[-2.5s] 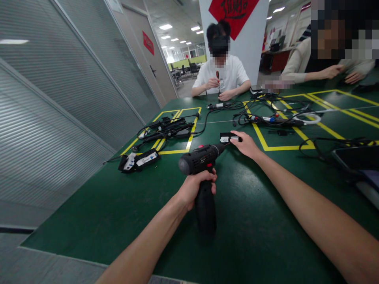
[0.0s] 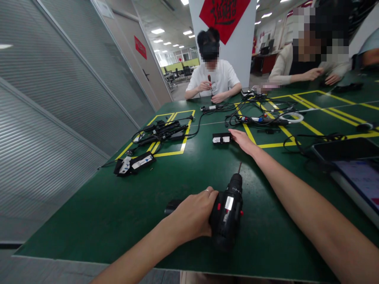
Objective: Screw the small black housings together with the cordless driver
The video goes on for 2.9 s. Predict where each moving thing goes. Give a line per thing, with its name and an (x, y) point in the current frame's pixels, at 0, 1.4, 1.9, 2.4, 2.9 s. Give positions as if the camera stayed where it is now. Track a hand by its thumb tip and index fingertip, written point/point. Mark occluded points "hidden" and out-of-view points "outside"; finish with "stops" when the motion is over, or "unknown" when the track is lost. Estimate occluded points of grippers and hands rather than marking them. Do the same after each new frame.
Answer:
left hand: (216, 229)/(222, 201) (220, 147)/(222, 139) (219, 143)/(219, 135) (221, 145)/(222, 136) (219, 144)/(219, 139)
right hand: (230, 132)/(227, 130) (229, 136)/(224, 134) (225, 124)/(221, 126) (216, 128)/(215, 138) (224, 135)/(224, 138)

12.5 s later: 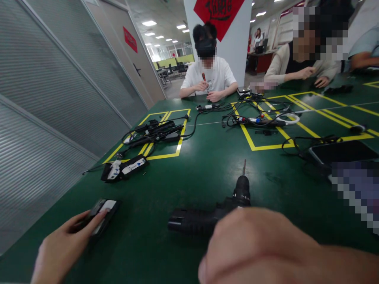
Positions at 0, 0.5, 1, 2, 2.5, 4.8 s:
black cordless driver: (213, 215) (213, 215) (213, 215) (235, 213) (282, 168) (253, 178)
small black housing with white labels: hidden (171, 167) (210, 150) (210, 151) (210, 151) (212, 145)

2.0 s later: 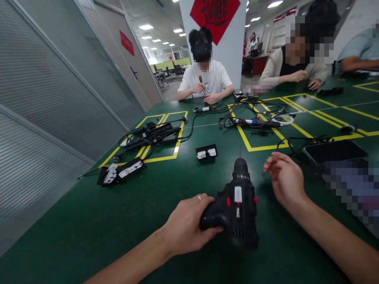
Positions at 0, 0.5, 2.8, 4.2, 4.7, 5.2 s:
black cordless driver: (231, 213) (275, 168) (250, 182) (254, 175) stops
left hand: (219, 231)/(217, 206) (262, 204)/(263, 176) (209, 154)/(212, 141) stops
right hand: (271, 165)/(271, 155) (250, 171)/(244, 163) (237, 190)/(230, 181) (243, 187)/(239, 183) stops

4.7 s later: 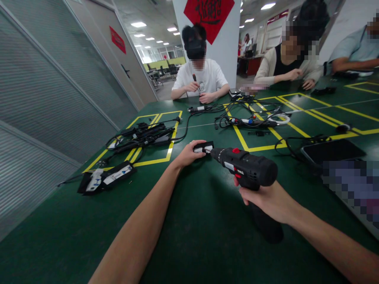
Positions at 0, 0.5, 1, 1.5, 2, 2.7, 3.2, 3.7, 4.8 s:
right hand: (242, 194)/(237, 188) (243, 194)/(237, 188) (244, 192)/(239, 187) (244, 190)/(237, 184) stops

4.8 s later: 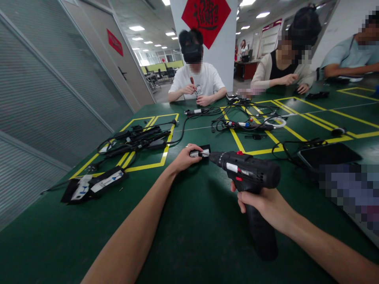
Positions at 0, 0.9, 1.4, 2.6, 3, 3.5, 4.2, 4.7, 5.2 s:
right hand: (239, 196)/(233, 192) (238, 197)/(233, 192) (234, 203)/(229, 193) (235, 200)/(231, 195) (236, 199)/(228, 189) (240, 194)/(235, 193) (239, 196)/(233, 192) stops

